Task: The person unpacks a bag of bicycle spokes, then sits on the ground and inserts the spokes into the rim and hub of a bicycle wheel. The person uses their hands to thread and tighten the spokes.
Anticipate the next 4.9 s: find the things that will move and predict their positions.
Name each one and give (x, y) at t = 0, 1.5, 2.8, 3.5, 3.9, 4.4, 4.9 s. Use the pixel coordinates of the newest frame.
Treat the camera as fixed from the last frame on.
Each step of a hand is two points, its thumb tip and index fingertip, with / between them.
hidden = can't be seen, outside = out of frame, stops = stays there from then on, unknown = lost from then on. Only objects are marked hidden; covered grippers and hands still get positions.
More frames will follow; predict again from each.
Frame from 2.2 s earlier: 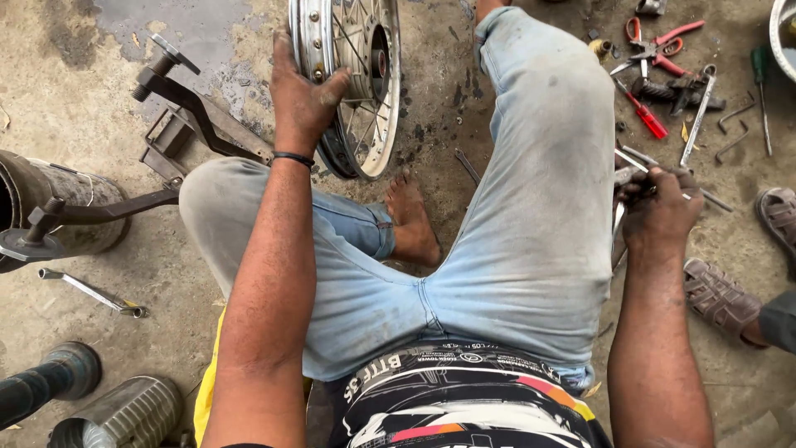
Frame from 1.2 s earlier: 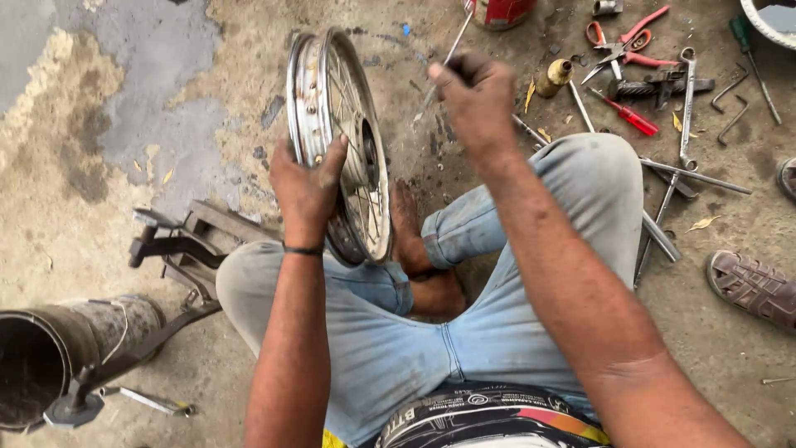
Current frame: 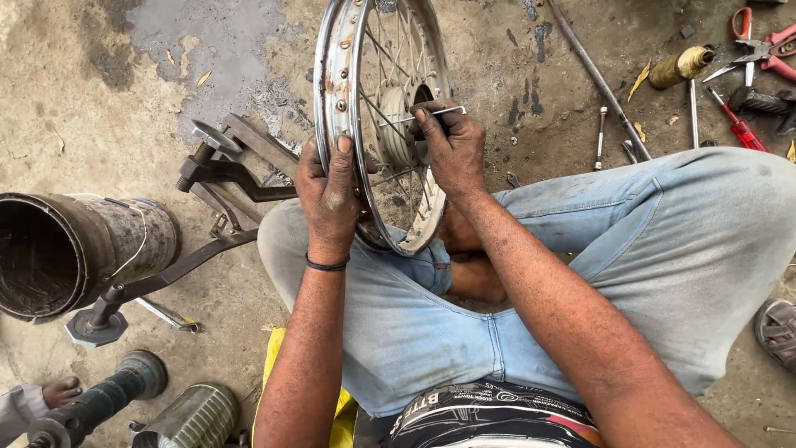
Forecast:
chrome spoked wheel: (391, 122) (407, 101) (430, 37) (427, 71) (406, 137) (402, 123) (395, 117)
thin steel spoke: (423, 116) hidden hidden hidden hidden hidden (441, 101)
left hand: (345, 143)/(351, 145) (365, 106)/(366, 92) (436, 19)/outside (451, 111)/(397, 93) (420, 161)/(420, 153) (383, 119)/(384, 99) (374, 96)/(380, 112)
right hand: (416, 108)/(413, 108) (458, 72)/(445, 77) outside (444, 66)/(431, 69) (434, 117)/(426, 129) (427, 104)/(428, 118) (451, 96)/(428, 123)

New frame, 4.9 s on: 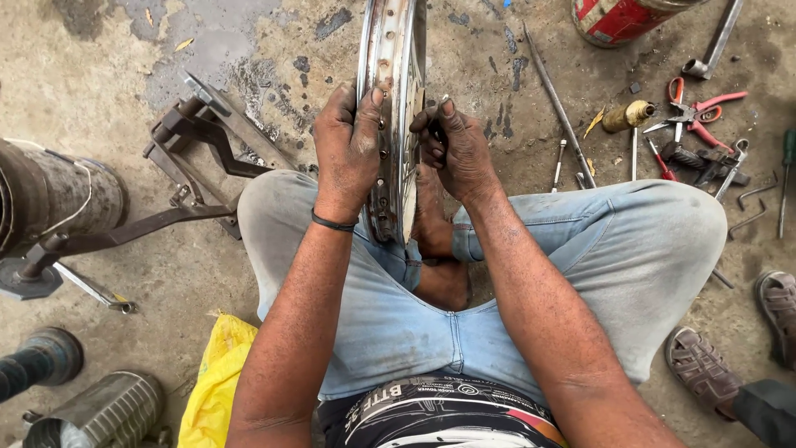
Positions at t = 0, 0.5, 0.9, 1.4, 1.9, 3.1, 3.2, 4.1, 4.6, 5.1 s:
chrome spoked wheel: (393, 115) (373, 116) (376, 110) (374, 112) (391, 127) (422, 111) (423, 118) (436, 120) stops
thin steel spoke: (435, 108) (407, 118) (404, 105) hidden hidden hidden hidden hidden hidden hidden
small brass spoke nipple: hidden hidden hidden hidden hidden hidden hidden (530, 138) (514, 114) (445, 111)
left hand: (378, 90)/(378, 108) (339, 96)/(346, 96) (357, 97)/(360, 101) (357, 97)/(361, 95) (377, 103)/(376, 106) (402, 117)/(411, 100) (393, 115)/(407, 97) (447, 132)/(463, 122) (450, 125)/(463, 114) (451, 122)/(465, 111)
right hand: (446, 105)/(420, 128) (425, 101)/(393, 124) (416, 99)/(399, 115) (423, 98)/(406, 126) (420, 103)/(417, 132) (431, 120)/(434, 122) (438, 128)/(438, 129) (528, 141)/(523, 142) (514, 126)/(514, 105) (451, 120)/(457, 116)

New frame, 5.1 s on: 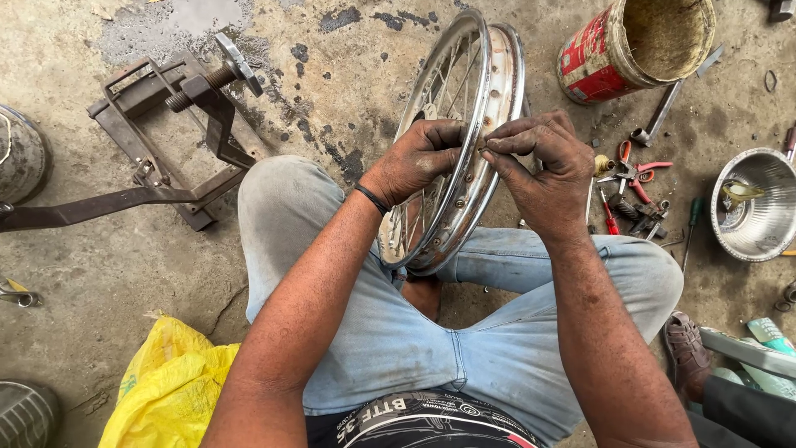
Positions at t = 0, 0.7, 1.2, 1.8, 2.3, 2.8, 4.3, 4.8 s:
chrome spoked wheel: (453, 144) (451, 149) (452, 147) (446, 152) (437, 159) (431, 154) (420, 145) (335, 143)
small brass spoke nipple: (483, 144) (476, 149) (467, 154) (460, 154) (447, 157) (442, 157) (418, 158) hidden
left hand: (472, 153)/(485, 144) (459, 161)/(472, 145) (458, 162)/(471, 139) (451, 165)/(465, 147) (440, 160)/(448, 156) (438, 160)/(444, 159) (387, 130)/(409, 139) (263, 142)/(266, 153)
right hand: (485, 154)/(496, 152) (477, 158)/(486, 153) (477, 169)/(500, 140) (491, 206)/(509, 183) (474, 214)/(487, 199) (469, 218)/(478, 203) (767, 325)/(732, 236) (545, 292)/(550, 290)

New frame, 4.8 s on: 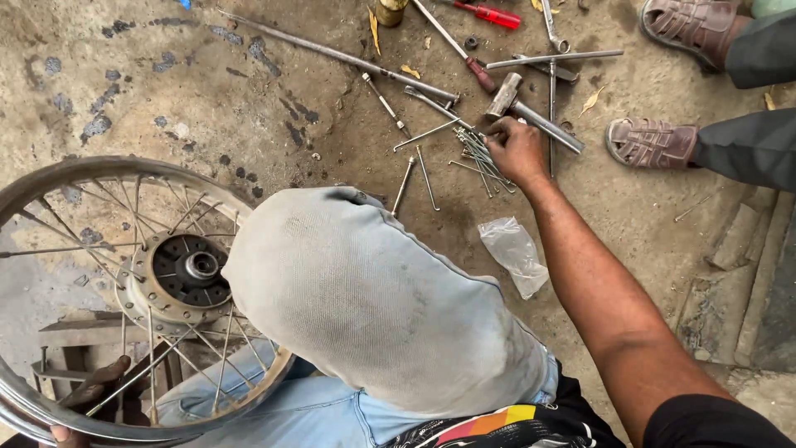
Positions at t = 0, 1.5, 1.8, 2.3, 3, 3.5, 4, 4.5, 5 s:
chrome spoked wheel: (155, 286) (172, 249) (167, 254) (109, 306) stops
thin steel spoke: hidden (554, 49) (535, 24) (277, 325) (234, 300) (288, 332) (243, 383) (252, 371) (268, 363)
left hand: (73, 394)/(102, 380) (91, 363)/(120, 346) (76, 364)/(82, 345) (185, 312)/(195, 267) (135, 307)/(132, 286) (204, 335)/(208, 314) (147, 422)/(151, 400) (169, 393)/(190, 373) (200, 372)/(224, 347)
right hand: (487, 139)/(490, 131) (575, 21)/(543, 11) outside (273, 306)/(271, 316) (304, 316)/(338, 316) (314, 336)/(332, 348) (314, 366)/(356, 362) (300, 373)/(316, 364) (313, 370)/(319, 356)

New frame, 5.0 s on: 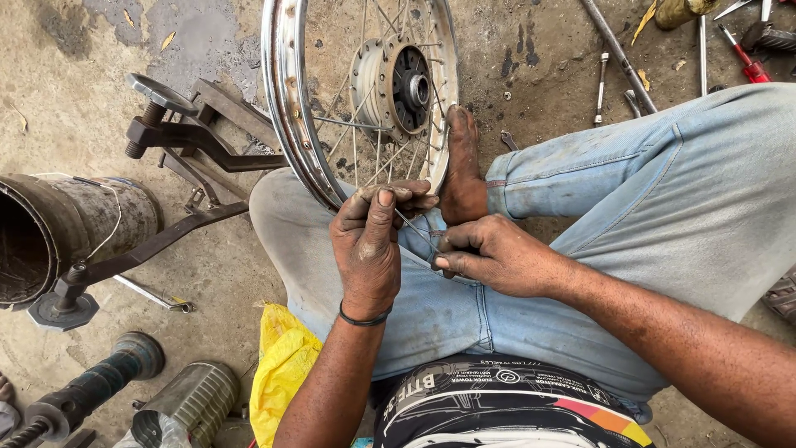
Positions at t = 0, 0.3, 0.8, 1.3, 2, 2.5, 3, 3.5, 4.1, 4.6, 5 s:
chrome spoked wheel: (373, 87) (373, 87) (373, 87) (373, 87) (409, 79) (402, 87) (401, 86) (387, 82) (396, 83) (410, 76) (411, 109)
thin steel spoke: (418, 233) (430, 228) (463, 192) (493, 168) (391, 139) (337, 123) (376, 115) (396, 98) (444, 81) hidden hidden
left hand: (385, 196)/(407, 191) (396, 191)/(418, 189) (473, 225)/(472, 210) (494, 219)/(466, 157) (317, 124)/(318, 118) (290, 117)/(295, 115) (333, 112)/(345, 92) (335, 95)/(349, 51) (339, 58)/(345, 17) (387, 79)/(394, 58) (400, 100)/(406, 86)
right hand: (437, 267)/(444, 260) (439, 261)/(451, 254) (461, 204)/(467, 211) (484, 176)/(474, 196) (339, 110)/(367, 82) (297, 144)/(318, 111) (295, 141)/(315, 110) (412, 91)/(424, 102) (476, 53)/(458, 63) (431, 10)/(430, 16) (446, 29)/(439, 53)

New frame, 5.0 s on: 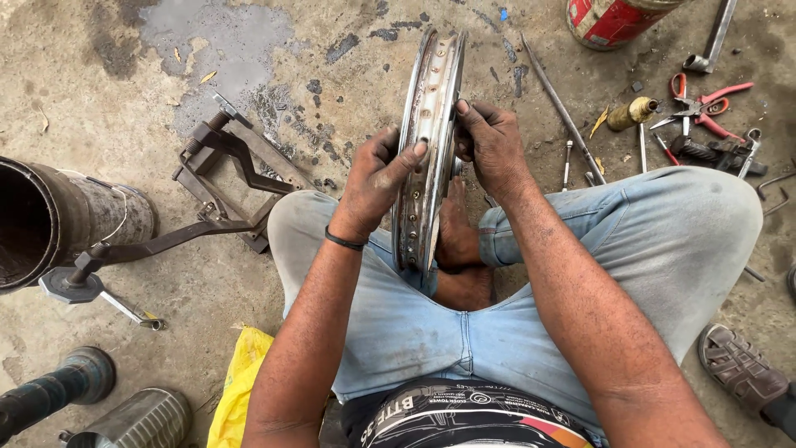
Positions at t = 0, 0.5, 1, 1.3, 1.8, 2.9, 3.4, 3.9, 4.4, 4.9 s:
chrome spoked wheel: (429, 156) (419, 154) (423, 157) (430, 169) (421, 165) (458, 149) (456, 149) (459, 149) (459, 148) (453, 141)
small brass spoke nipple: hidden hidden hidden hidden hidden hidden (522, 135) (466, 138) (465, 149) (467, 121)
left hand: (421, 148)/(424, 140) (412, 89)/(420, 97) (415, 93)/(419, 102) (427, 144)/(433, 140) (418, 150)/(428, 138) (467, 143)/(474, 132) (449, 166)/(457, 156) (454, 166)/(461, 158) (460, 166)/(467, 156) (473, 137)/(485, 126)
right hand: (460, 104)/(451, 120) (446, 99)/(442, 121) (428, 109)/(430, 127) (438, 144)/(435, 159) (437, 142)/(435, 141) (523, 139)/(514, 130) (522, 136)/(521, 127) (472, 149)/(480, 144) (477, 160)/(474, 151) (476, 142)/(472, 122)

